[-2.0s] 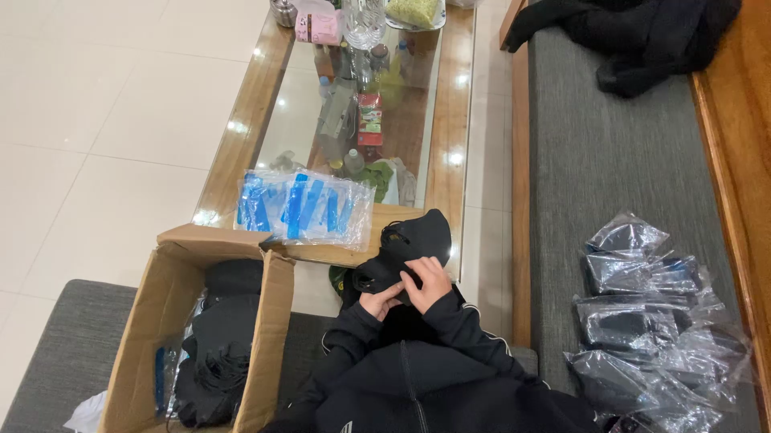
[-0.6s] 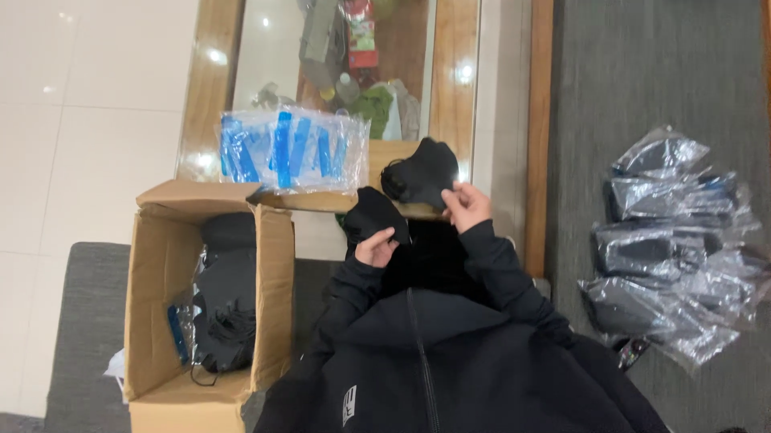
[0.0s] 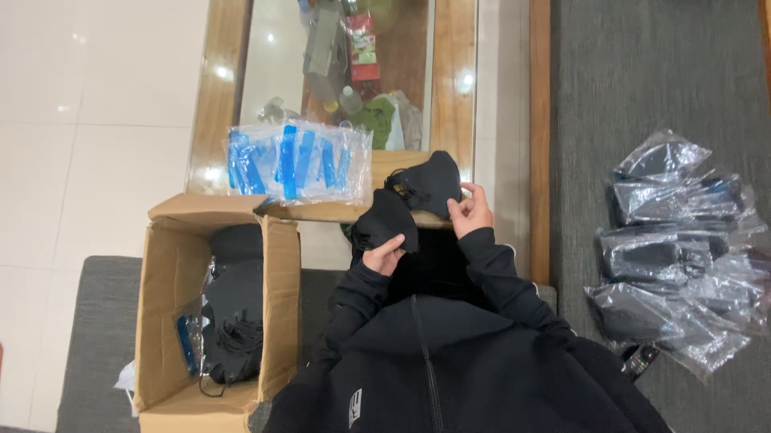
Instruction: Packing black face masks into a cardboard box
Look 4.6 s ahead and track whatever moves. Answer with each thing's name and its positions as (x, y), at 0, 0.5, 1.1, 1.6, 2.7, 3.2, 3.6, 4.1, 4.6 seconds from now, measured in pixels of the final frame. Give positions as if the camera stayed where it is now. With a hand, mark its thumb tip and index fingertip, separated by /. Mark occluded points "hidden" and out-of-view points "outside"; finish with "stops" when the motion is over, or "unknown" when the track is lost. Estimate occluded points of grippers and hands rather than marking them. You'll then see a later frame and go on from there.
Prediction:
black face mask: hidden hidden hidden hidden (392, 225) (420, 185) (427, 185) (432, 191) (434, 188)
left hand: (400, 235)/(402, 225) (403, 235)/(401, 222) (406, 237)/(403, 221) (413, 245)/(410, 236) (412, 243)/(400, 221) (402, 237)/(394, 214) (402, 242)/(390, 219) (405, 250)/(389, 226) (407, 242)/(402, 222)
right hand: (451, 200)/(461, 187) (448, 202)/(453, 183) (411, 228)/(413, 204) (412, 218)/(405, 200) (415, 228)/(412, 221) (437, 205)/(443, 198) (447, 204)/(451, 196) (455, 206)/(461, 197) (454, 205)/(467, 187)

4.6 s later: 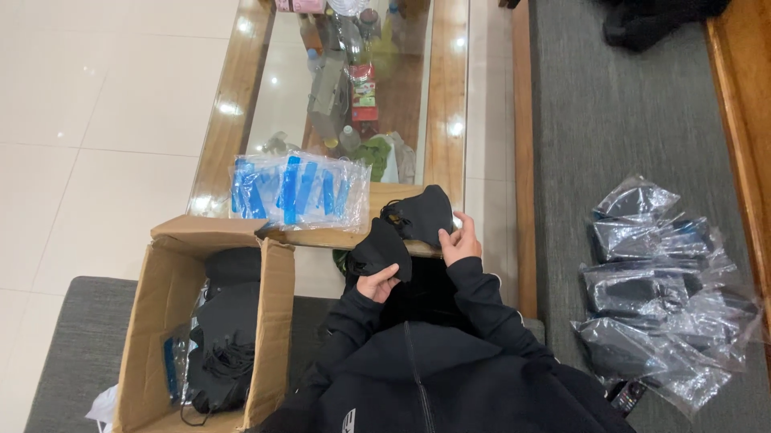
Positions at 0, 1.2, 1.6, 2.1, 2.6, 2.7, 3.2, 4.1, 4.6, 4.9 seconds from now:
black face mask: hidden hidden hidden (393, 241) (393, 240) (393, 241) (389, 243) (425, 208) stops
left hand: (397, 266)/(393, 247) (409, 273)/(401, 253) (412, 273)/(405, 253) (403, 266)/(397, 252) (405, 272)/(400, 256) (404, 270)/(400, 256) (406, 271)/(401, 258) (393, 266)/(391, 247) (398, 267)/(398, 251) (398, 264)/(402, 262)
right hand: (443, 231)/(455, 214) (400, 244)/(395, 221) (398, 243)/(398, 242) (401, 259)/(399, 251) (403, 257)/(400, 250) (401, 259)/(401, 254) (406, 255)/(401, 250) (442, 224)/(443, 227) (438, 228)/(448, 213) (439, 230)/(457, 207)

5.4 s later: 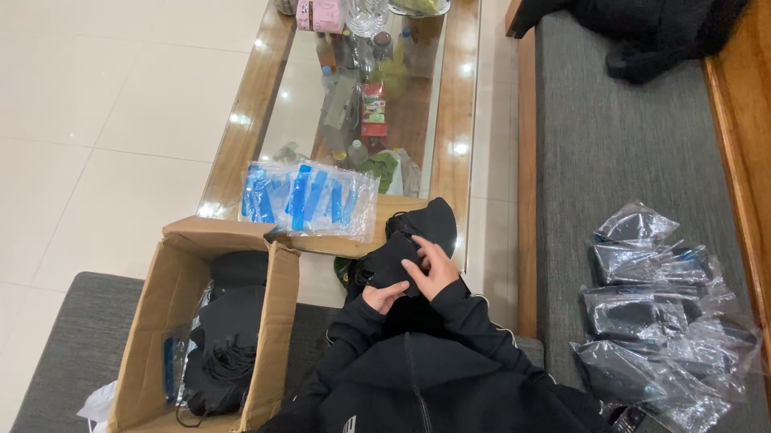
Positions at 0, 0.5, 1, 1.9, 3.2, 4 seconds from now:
black face mask: hidden hidden hidden (394, 256) (429, 231) (432, 226)
right hand: (405, 262)/(413, 237) (408, 259)/(407, 233) (405, 260)/(406, 258) (409, 277)/(402, 269) (450, 243)/(457, 230) (424, 248)/(432, 230)

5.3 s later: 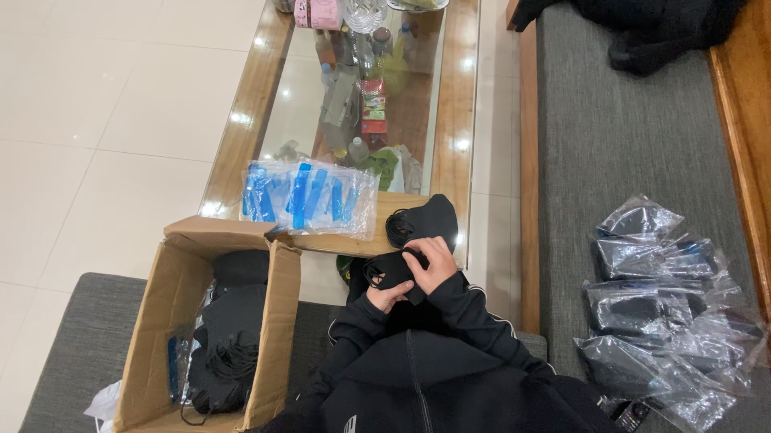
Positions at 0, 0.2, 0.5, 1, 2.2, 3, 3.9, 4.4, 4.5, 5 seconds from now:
black face mask: hidden (398, 259) (402, 250) (398, 250) (427, 223) stops
left hand: (417, 281)/(412, 271) (412, 277)/(406, 268) (407, 275)/(404, 265) (407, 275)/(403, 266) (399, 280)/(374, 274) (407, 275)/(396, 272) (409, 276)/(400, 272) (412, 275)/(405, 271) (413, 275)/(408, 270) (418, 280)/(413, 266)
right hand: (405, 253)/(405, 249) (403, 261)/(407, 251) (408, 267)/(407, 259) (406, 269)/(407, 258) (444, 235)/(447, 233) (446, 236)/(454, 225) (446, 234)/(457, 211) (410, 263)/(412, 238) (411, 264)/(412, 236) (407, 253)/(404, 238)

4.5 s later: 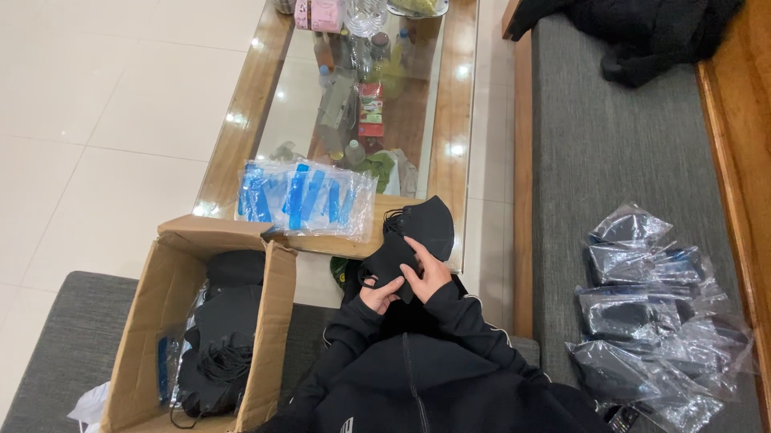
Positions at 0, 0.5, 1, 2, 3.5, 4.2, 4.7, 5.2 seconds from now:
bunch of black face masks: (388, 263) (388, 269) (387, 275) (379, 270) (375, 282) (388, 269) stops
black face mask: hidden hidden hidden (390, 264) (427, 229) stops
left hand: (407, 277)/(402, 272) (412, 282)/(407, 268) (415, 283)/(410, 271) (404, 280)/(399, 270) (393, 284)/(389, 279) (404, 277)/(396, 265) (406, 287)/(398, 275) (400, 282)/(396, 269)
right hand: (405, 266)/(407, 238) (402, 255)/(399, 240) (402, 252)/(396, 252) (410, 271)/(405, 263) (446, 244)/(447, 236) (450, 242)/(457, 227) (446, 246)/(449, 228) (446, 245)/(449, 227)

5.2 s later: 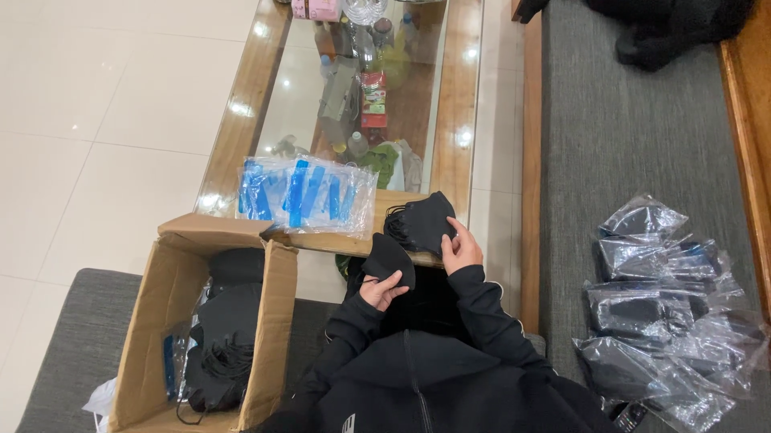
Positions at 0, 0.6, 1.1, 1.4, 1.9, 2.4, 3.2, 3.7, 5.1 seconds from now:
bunch of black face masks: (389, 261) (390, 260) (389, 259) (385, 258) (383, 265) (383, 262) (382, 263) (385, 259) (430, 222)
right hand: (445, 236)/(449, 218) (447, 235)/(449, 216) (414, 247)/(415, 236) (399, 271)/(400, 259) (402, 269)/(400, 265) (405, 269)/(402, 263) (402, 264)/(398, 261) (402, 256)/(397, 252) (441, 234)/(463, 209)

